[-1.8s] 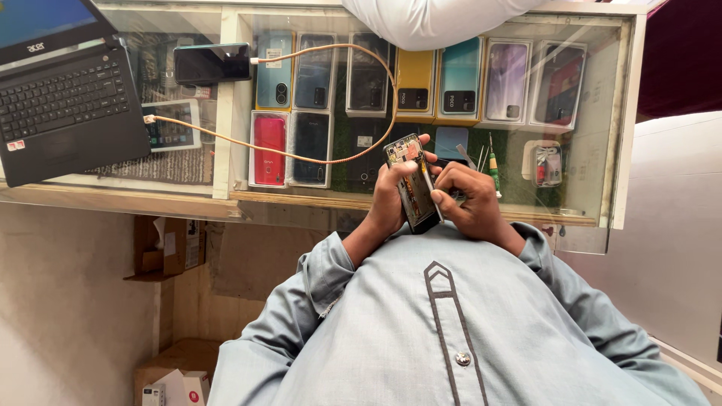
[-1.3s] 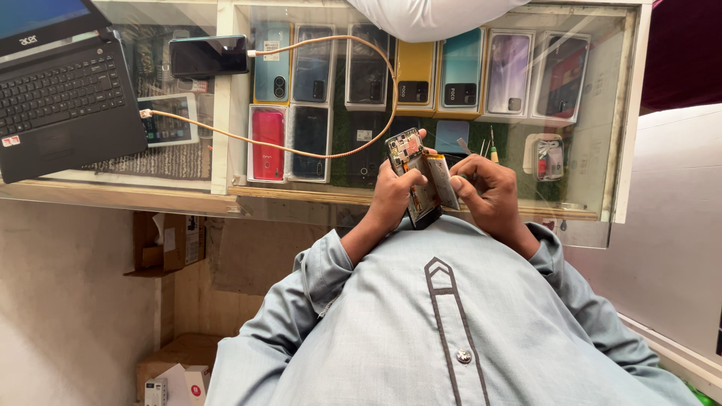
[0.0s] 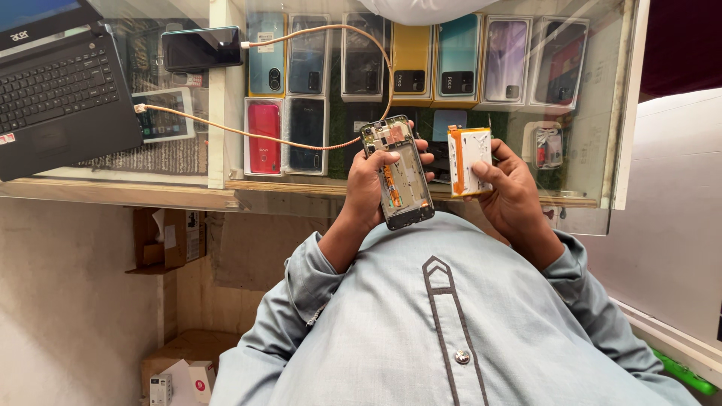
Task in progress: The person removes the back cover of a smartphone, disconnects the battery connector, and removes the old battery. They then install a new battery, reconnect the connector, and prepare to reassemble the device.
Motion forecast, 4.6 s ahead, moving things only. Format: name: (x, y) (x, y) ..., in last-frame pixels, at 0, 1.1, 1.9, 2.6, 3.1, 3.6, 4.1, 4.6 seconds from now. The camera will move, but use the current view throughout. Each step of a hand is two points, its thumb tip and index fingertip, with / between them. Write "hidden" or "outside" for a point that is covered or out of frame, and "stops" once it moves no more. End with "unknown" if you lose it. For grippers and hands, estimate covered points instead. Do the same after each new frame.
opened smartphone with exposed internals: (397, 173) (424, 187) (425, 186) (422, 171) (424, 170) (412, 156) (414, 158) (407, 155)
white phone battery with yellow edges: (472, 161) (456, 188) (434, 194) (442, 173) (443, 168) (428, 158) (430, 161) (424, 154)
orange adhesive pull strip: (458, 161) (443, 181) (422, 194) (426, 182) (426, 185) (433, 196) (425, 193) (440, 210)
left hand: (394, 156)/(411, 127) (444, 190)/(445, 179) (425, 174)/(435, 166) (423, 159)/(431, 149) (426, 160)/(432, 151) (413, 153)/(416, 142) (414, 155)/(418, 143) (408, 150)/(410, 141)
right hand: (481, 162)/(477, 147) (448, 165)/(448, 151) (438, 170)/(443, 170) (442, 172)/(444, 166) (445, 173)/(443, 169) (438, 192)/(443, 192) (424, 191)/(434, 168) (430, 188)/(427, 187)

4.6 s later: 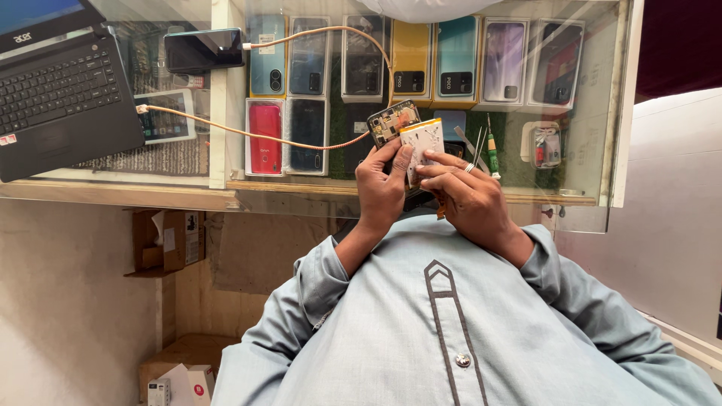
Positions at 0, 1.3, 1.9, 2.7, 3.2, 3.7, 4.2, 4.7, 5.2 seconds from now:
opened smartphone with exposed internals: (407, 152) (391, 154) (398, 158) (407, 163) (413, 155) (414, 147) (418, 160) (419, 164) (419, 169)
white phone battery with yellow edges: (424, 151) (407, 149) (412, 156) (431, 159) (434, 159) (434, 155) (445, 143) (448, 149) (449, 151)
orange adhesive pull strip: (441, 206) hidden (516, 137) hidden hidden hidden hidden hidden hidden
left hand: (409, 148)/(411, 139) (388, 144)/(394, 134) (393, 149)/(402, 139) (413, 154)/(417, 152) (425, 147)/(425, 147) (426, 142)/(423, 133) (432, 154)/(429, 148) (440, 164)/(435, 148) (436, 165)/(433, 150)
right hand: (431, 185)/(428, 183) (489, 154)/(493, 148) (526, 131)/(524, 123) (444, 151)/(439, 146) (449, 146)/(439, 150) (450, 141)/(438, 148) (470, 128)/(450, 133) (461, 141)/(450, 142) (473, 138)/(453, 143)

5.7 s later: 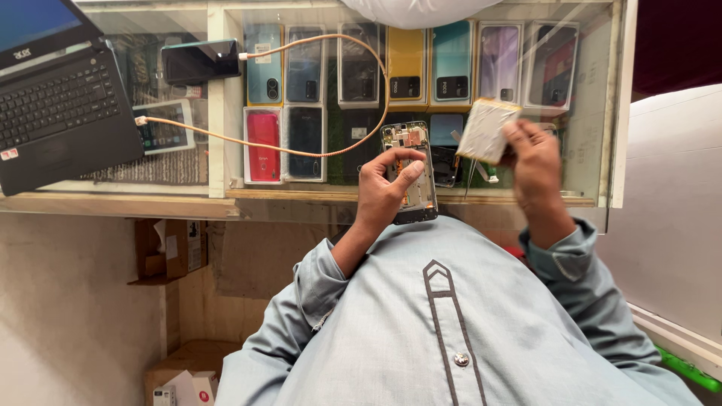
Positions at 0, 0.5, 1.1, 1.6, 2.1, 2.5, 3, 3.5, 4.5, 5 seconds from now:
opened smartphone with exposed internals: (410, 173) (406, 170) (415, 171) (414, 176) (414, 175) (421, 170) (427, 173) (423, 169) (414, 160) (414, 163)
white phone battery with yellow edges: (487, 131) (519, 111) (512, 120) stops
left hand: (421, 166)/(422, 160) (411, 166)/(406, 138) (395, 169)/(385, 125) (393, 152)/(407, 143) (397, 169)/(405, 147) (410, 170)/(411, 141) (417, 168)/(420, 139) (402, 152)/(417, 138) (361, 142)/(399, 131) (397, 153)/(376, 103)
right hand: (510, 124)/(501, 121) (517, 115)/(521, 113) (502, 123)/(512, 107) (485, 217)/(478, 214) outside outside (419, 185)/(409, 158) (432, 175)/(428, 171) (442, 183)/(445, 149) (449, 178)/(446, 160)

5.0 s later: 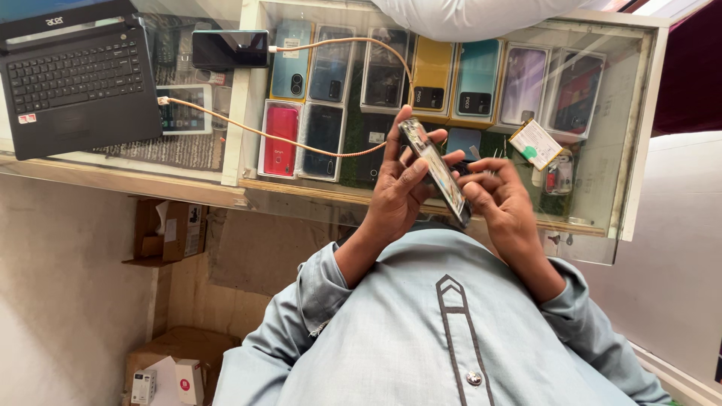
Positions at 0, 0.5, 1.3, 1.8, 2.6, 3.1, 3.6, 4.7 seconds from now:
opened smartphone with exposed internals: (434, 171) (431, 169) (430, 168) (415, 173) (457, 200) (423, 187) (408, 194) (408, 196)
small green and yellow screwdriver: (506, 165) (506, 165) (506, 165) (506, 165) (504, 166) (504, 166) (503, 168) (470, 171)
left hand: (420, 159)/(403, 107) (419, 156)/(398, 112) (417, 159)/(404, 107) (364, 141)/(414, 111) (369, 144)/(460, 176) (392, 135)/(458, 143) (382, 137)/(435, 144) (388, 141)/(439, 153)
right hand: (467, 190)/(466, 172) (445, 221)/(452, 195) (445, 229)/(451, 194) (478, 187)/(463, 182) (495, 155)/(481, 165) (500, 171)/(513, 168) (502, 172)/(513, 155) (478, 169)/(473, 162)

